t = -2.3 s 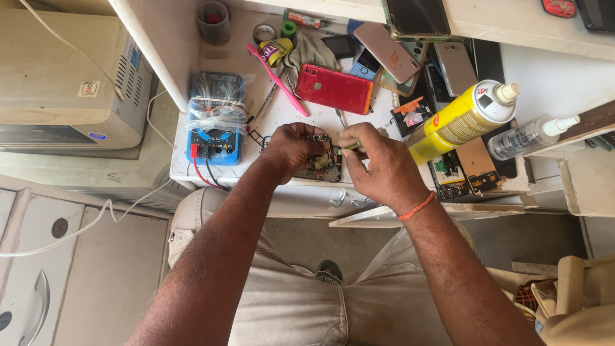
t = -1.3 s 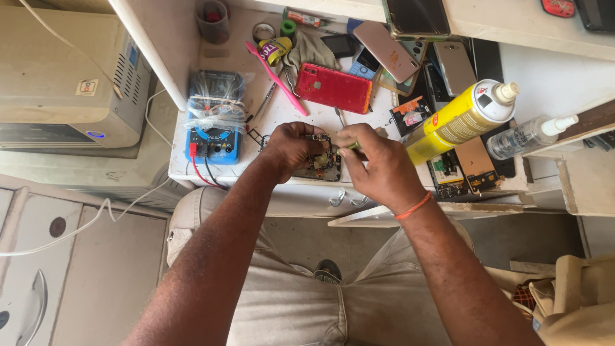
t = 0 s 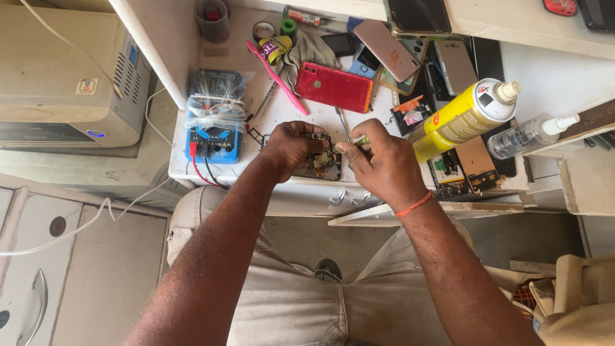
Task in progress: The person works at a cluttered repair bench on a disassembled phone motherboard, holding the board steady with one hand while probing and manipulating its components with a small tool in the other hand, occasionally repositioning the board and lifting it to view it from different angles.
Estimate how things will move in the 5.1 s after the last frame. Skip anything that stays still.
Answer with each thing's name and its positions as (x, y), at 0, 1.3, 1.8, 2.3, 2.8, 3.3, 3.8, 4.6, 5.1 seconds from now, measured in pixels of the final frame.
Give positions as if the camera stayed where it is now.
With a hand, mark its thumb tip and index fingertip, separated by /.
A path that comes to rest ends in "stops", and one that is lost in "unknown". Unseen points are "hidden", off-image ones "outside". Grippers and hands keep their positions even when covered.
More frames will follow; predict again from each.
small green screwdriver: (358, 140) (362, 141) (381, 142) (366, 137) stops
right hand: (345, 151)/(358, 138) (353, 149)/(360, 126) (371, 141)/(381, 137) (368, 147)/(371, 141) (329, 170)/(338, 158) (334, 165)/(339, 158) (331, 175)/(339, 131) (336, 174)/(336, 138) (335, 175)/(334, 137)

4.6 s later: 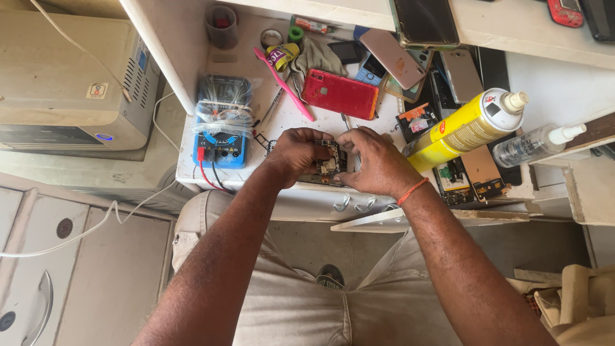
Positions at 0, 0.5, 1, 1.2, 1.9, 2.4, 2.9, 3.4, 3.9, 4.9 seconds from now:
small black board bracket: hidden hidden hidden hidden (342, 158) (344, 159) (352, 147) (349, 130) (333, 126) (331, 123)
right hand: (340, 180)/(342, 144) (340, 181)/(339, 143) (339, 183)/(339, 145) (338, 183)/(340, 148) (338, 182)/(344, 146) (338, 184)/(347, 147) (350, 167)/(363, 133) (343, 148)/(356, 117) (330, 147)/(335, 114) (340, 163)/(346, 163)

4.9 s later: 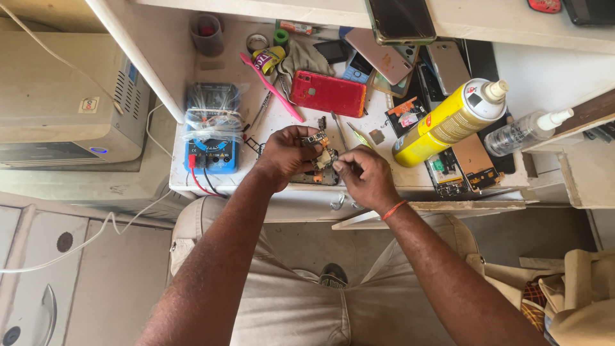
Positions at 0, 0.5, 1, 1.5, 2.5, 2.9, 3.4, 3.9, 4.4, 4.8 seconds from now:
phone motherboard: (321, 152) (327, 143) (326, 148) (333, 148) (329, 134) (326, 137) (328, 135) (333, 137) stops
left hand: (321, 148)/(318, 134) (316, 155)/(320, 129) (320, 152)/(320, 145) (320, 159)/(324, 146) (317, 146)/(322, 140) (320, 146)/(322, 140) (318, 147)/(319, 139) (321, 145)/(324, 139) (323, 138)/(328, 142) (326, 139)/(329, 145)
right hand: (335, 162)/(340, 162) (345, 149)/(348, 151) (343, 155)/(345, 150) (346, 148)/(346, 135) (344, 147)/(343, 152) (343, 146)/(344, 155) (344, 147)/(344, 154) (337, 154)/(339, 158) (338, 153)/(339, 150) (339, 153)/(337, 148)

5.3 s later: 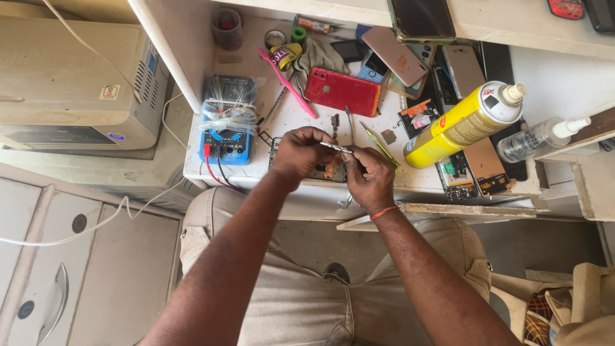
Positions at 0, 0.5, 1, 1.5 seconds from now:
phone motherboard: (337, 147) (344, 135) stops

